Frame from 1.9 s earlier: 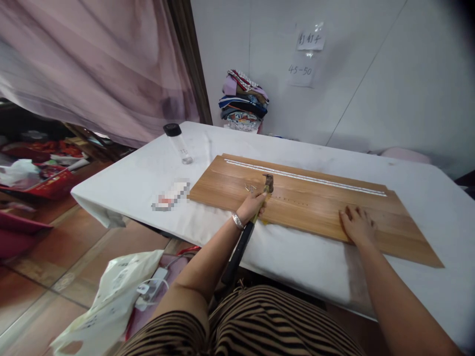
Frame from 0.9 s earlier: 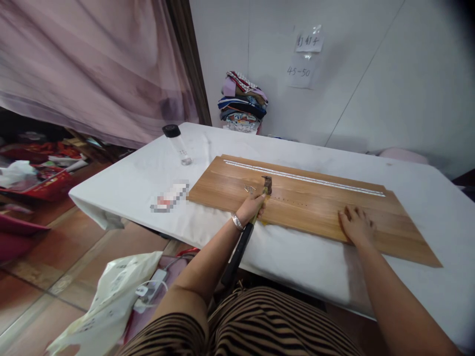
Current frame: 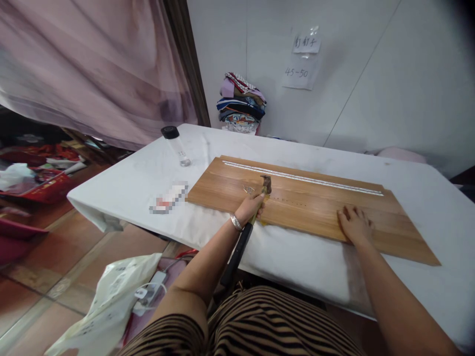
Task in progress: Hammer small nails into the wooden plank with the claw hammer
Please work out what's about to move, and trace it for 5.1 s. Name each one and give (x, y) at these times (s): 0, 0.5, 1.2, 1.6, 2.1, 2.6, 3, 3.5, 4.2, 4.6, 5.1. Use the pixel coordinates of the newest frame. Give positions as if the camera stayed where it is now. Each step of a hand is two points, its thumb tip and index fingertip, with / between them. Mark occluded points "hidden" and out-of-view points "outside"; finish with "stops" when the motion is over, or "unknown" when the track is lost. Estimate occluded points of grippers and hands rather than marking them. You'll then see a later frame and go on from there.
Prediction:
claw hammer with yellow and black handle: (251, 222) (251, 222) (251, 222) (251, 222) (251, 222) (251, 222) (251, 221) (251, 221) (251, 219) (265, 203) (303, 224)
left hand: (267, 193)/(265, 199) (267, 193)/(264, 199) (265, 194)/(264, 199) (267, 192)/(264, 199) (268, 193)/(265, 199) (268, 193)/(265, 198) (268, 193)/(264, 199) (268, 192)/(264, 198) (268, 191)/(264, 197) (270, 173)/(267, 179) (281, 191)/(284, 195)
right hand: (341, 210)/(343, 209) (341, 211)/(343, 208) (341, 210)/(343, 209) (340, 210)/(343, 208) (341, 210)/(343, 208) (340, 210)/(342, 208) (340, 210)/(343, 208) (340, 210)/(343, 208) (340, 210)/(342, 208) (302, 208)/(297, 205) (287, 206)/(292, 209)

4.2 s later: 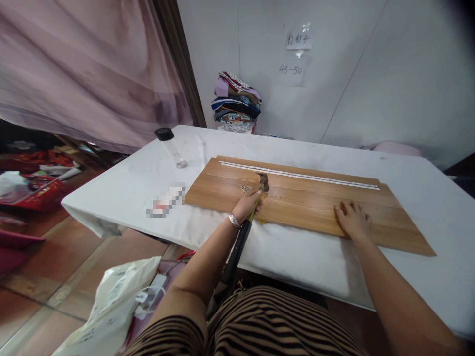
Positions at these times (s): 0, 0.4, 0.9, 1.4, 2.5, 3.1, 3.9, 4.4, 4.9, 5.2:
claw hammer with yellow and black handle: (249, 219) (262, 201) (300, 221) (285, 222) stops
left hand: (265, 189)/(261, 195) (267, 172)/(264, 178) (279, 189)/(281, 193) (241, 189)/(238, 185) stops
right hand: (338, 206)/(340, 204) (300, 206)/(295, 202) (284, 204)/(290, 207) (267, 207)/(271, 205) stops

